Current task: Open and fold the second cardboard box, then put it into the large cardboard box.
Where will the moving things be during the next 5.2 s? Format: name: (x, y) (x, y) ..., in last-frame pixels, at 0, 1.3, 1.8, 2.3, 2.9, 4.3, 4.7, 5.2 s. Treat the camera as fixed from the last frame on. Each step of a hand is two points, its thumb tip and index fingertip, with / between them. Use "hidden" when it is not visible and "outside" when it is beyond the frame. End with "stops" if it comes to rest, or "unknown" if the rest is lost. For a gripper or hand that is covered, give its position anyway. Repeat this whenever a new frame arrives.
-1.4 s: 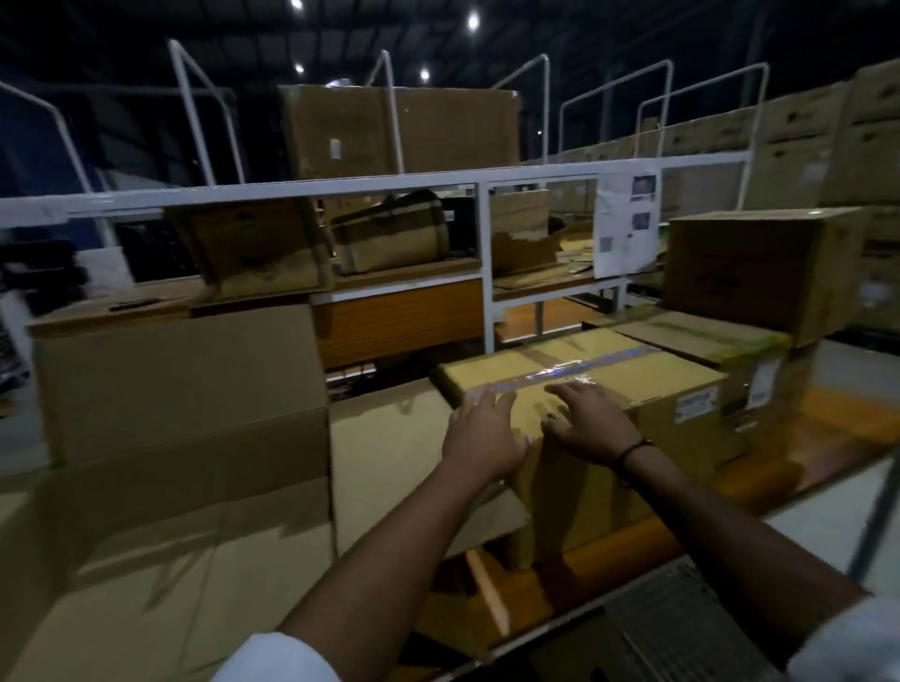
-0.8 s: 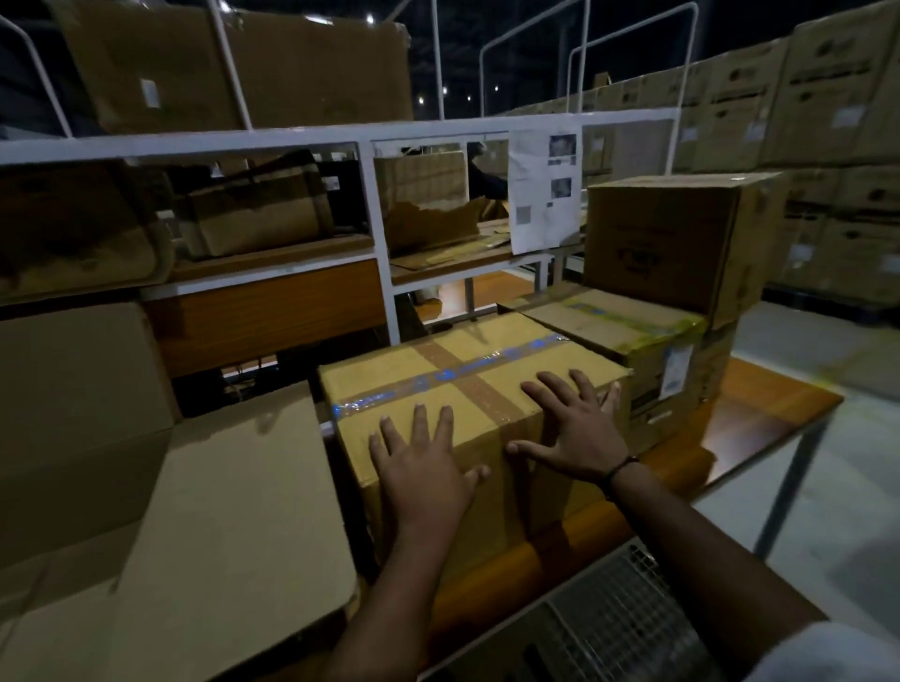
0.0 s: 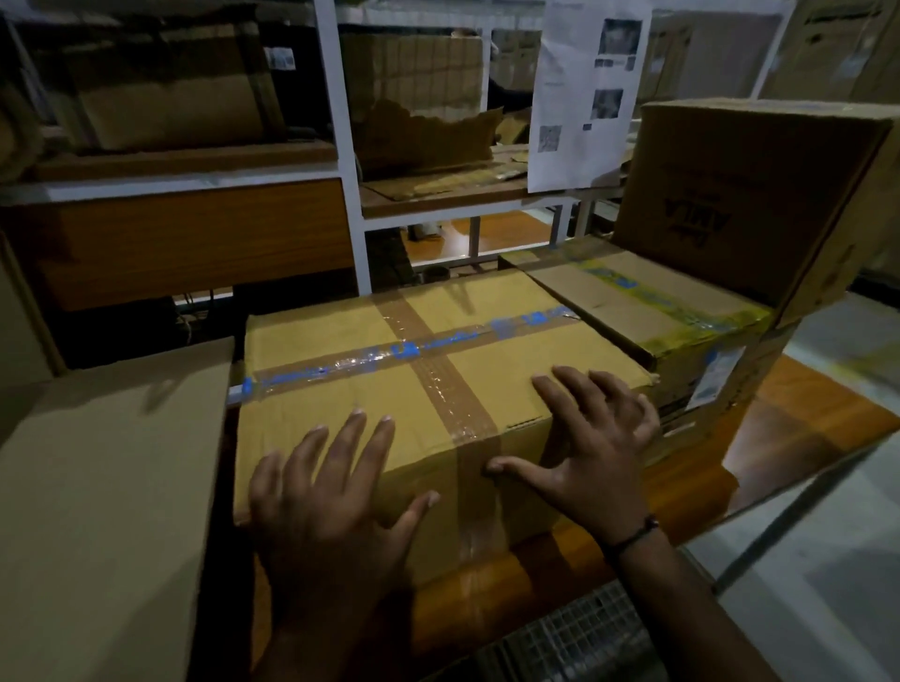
yellow cardboard box: (436, 415) (446, 384) (445, 374) (432, 361) (434, 402) stops
left hand: (424, 495)/(373, 425) (380, 318)/(283, 266) (376, 399)/(266, 338) (351, 371)/(231, 316) (317, 376)/(259, 358) (335, 422)/(276, 407) (410, 377)/(370, 346) (415, 356)/(386, 328)
right hand: (497, 458)/(539, 379) (512, 272)/(544, 251) (538, 356)/(551, 264) (549, 438)/(549, 307) (546, 353)/(541, 295) (525, 370)/(516, 325) (479, 398)/(454, 365) (488, 351)/(483, 311)

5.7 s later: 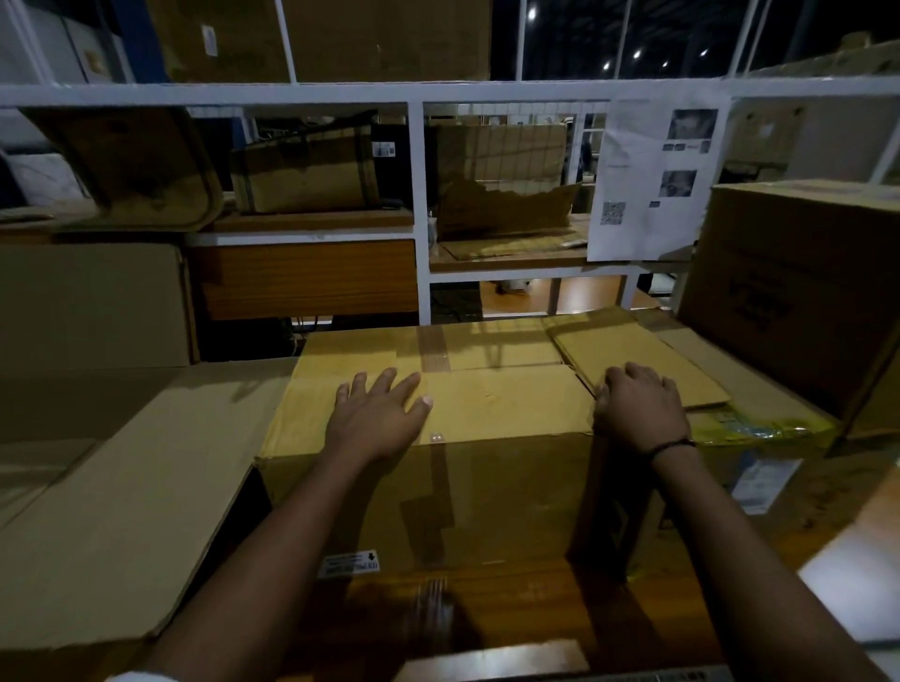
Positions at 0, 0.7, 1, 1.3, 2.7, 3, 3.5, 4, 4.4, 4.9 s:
left hand: (427, 395)/(415, 367) (447, 400)/(419, 350) (454, 415)/(440, 335) (443, 407)/(410, 345) (437, 499)/(421, 424) (426, 497)/(417, 433) (410, 501)/(404, 437) (425, 455)/(405, 406) (322, 418)/(283, 392) (319, 422)/(298, 422)
right hand: (602, 390)/(609, 387) (445, 425)/(459, 351) (448, 428)/(457, 323) (449, 435)/(460, 335) (421, 528)/(428, 422) (430, 502)/(435, 440) (511, 470)/(532, 438) (426, 459)/(418, 439) (425, 463)/(421, 441) (425, 465)/(423, 448)

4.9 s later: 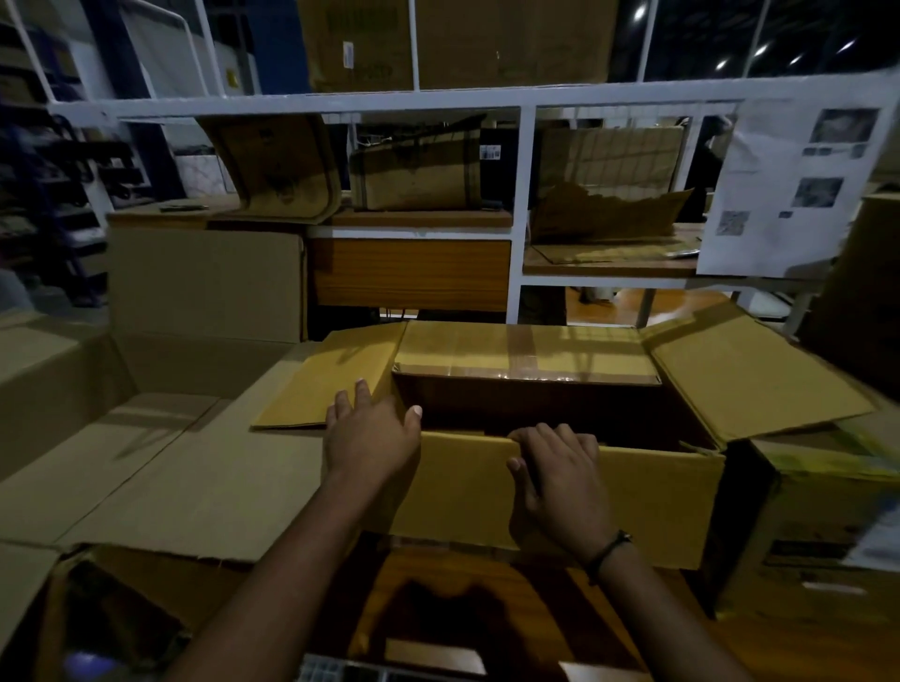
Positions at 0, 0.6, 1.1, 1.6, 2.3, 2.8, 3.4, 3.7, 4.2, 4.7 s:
yellow cardboard box: (532, 436) (538, 485) (522, 474) (512, 451) (510, 460) (512, 469) (507, 477) (523, 485) (537, 489) (530, 438)
left hand: (415, 405)/(394, 404) (499, 475)/(500, 452) (499, 390)/(496, 356) (465, 365)/(474, 329) (467, 356)/(470, 334) (421, 353)/(431, 332) (439, 382)/(439, 338) (490, 416)/(508, 397) (510, 516)/(510, 495) (502, 445)/(504, 435)
right hand: (512, 461)/(511, 444) (519, 521)/(508, 491) (556, 397)/(545, 387) (530, 359)/(524, 338) (531, 358)/(518, 340) (585, 360)/(587, 349) (585, 369)/(578, 350) (547, 394)/(537, 372) (554, 532)/(547, 508) (540, 462)/(539, 448)

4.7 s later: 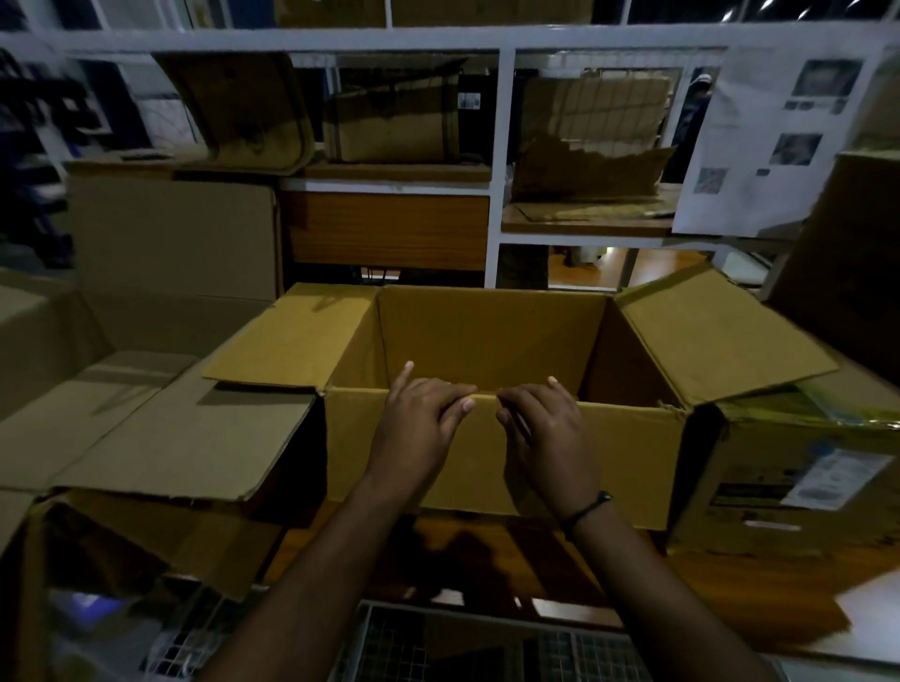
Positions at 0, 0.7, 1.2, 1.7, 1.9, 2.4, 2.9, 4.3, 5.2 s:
yellow cardboard box: (499, 391) (494, 390) (492, 385) (492, 387) (492, 386) (493, 391) (492, 388) (490, 178) (57, 257)
left hand: (470, 396)/(473, 387) (466, 409)/(460, 369) (465, 318)/(462, 312) (450, 409)/(456, 361) (437, 422)/(431, 367) (431, 418)/(391, 355) (427, 409)/(396, 340) (383, 141)/(337, 26) outside
right hand: (505, 412)/(505, 399) (488, 542)/(500, 427) (543, 383)/(559, 340) (520, 389)/(540, 358) (539, 420)/(554, 379) (557, 435)/(593, 370) (560, 417)/(597, 364) (604, 164)/(673, 88) (113, 251)/(161, 184)

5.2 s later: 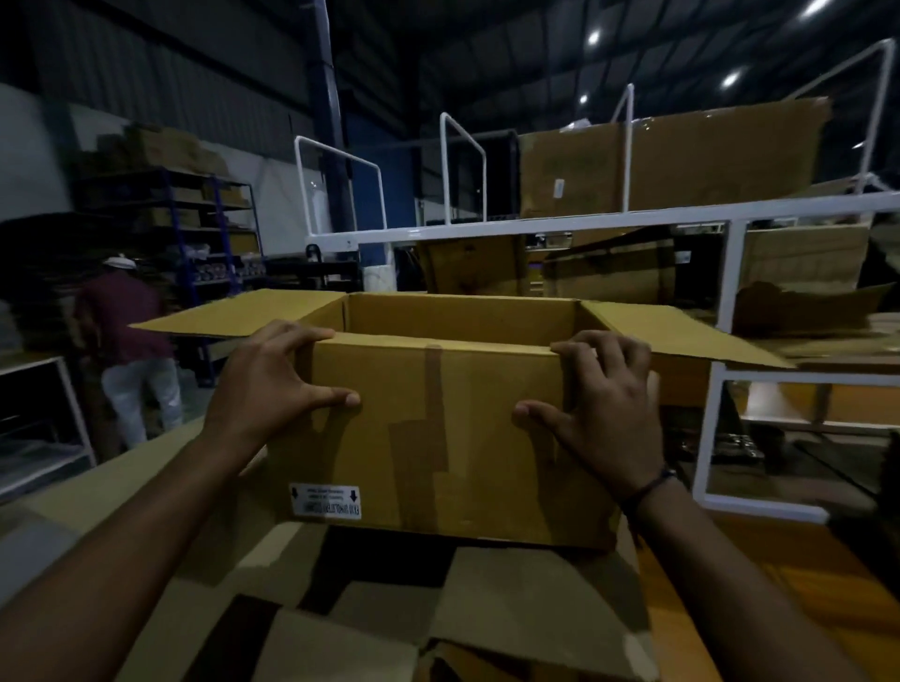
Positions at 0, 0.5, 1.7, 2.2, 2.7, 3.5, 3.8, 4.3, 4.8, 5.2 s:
yellow cardboard box: (447, 408) (393, 415) (266, 479) (277, 486) (312, 485) (280, 487) (175, 502) (256, 513) (249, 517) (258, 516)
left hand: (359, 400)/(332, 331) (293, 414)/(275, 358) (189, 509)/(185, 448) (197, 491)/(186, 476) (272, 454)/(288, 437) (252, 408)/(253, 381) (138, 418)/(142, 440) (200, 551)/(229, 489) (200, 530)/(222, 510) (207, 520)/(222, 514)
right hand: (521, 407)/(560, 351) (440, 409)/(475, 356) (297, 522)/(353, 469) (316, 523)/(360, 498) (298, 477)/(365, 448) (287, 442)/(320, 376) (184, 470)/(208, 459) (247, 535)/(272, 503) (223, 541)/(257, 526) (230, 537)/(268, 522)

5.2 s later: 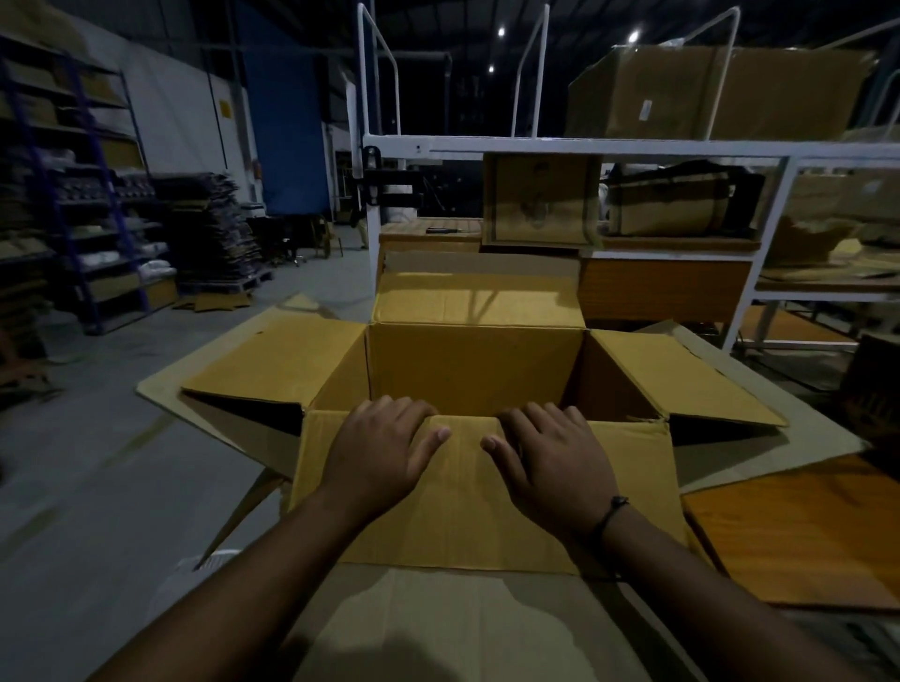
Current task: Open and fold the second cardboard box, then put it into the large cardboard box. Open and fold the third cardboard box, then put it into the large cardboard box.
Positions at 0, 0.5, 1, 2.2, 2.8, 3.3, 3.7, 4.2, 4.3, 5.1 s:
yellow cardboard box: (478, 418) (479, 416) (481, 417) (480, 419) (477, 419) (465, 419) (452, 417) stops
left hand: (444, 423)/(432, 421) (466, 428)/(465, 420) (456, 443)/(438, 418) (441, 432)/(423, 424) (435, 451)/(415, 417) (496, 427)/(471, 380) (630, 418)/(601, 372) (749, 432)/(702, 400) (758, 431)/(706, 403) outside
right hand: (492, 433)/(498, 422) (477, 452)/(479, 417) (519, 452)/(532, 416) (470, 453)/(490, 420) (535, 451)/(551, 419) (568, 440)/(579, 398) (638, 434)/(645, 401) (734, 452)/(724, 419) (740, 454)/(728, 421) outside

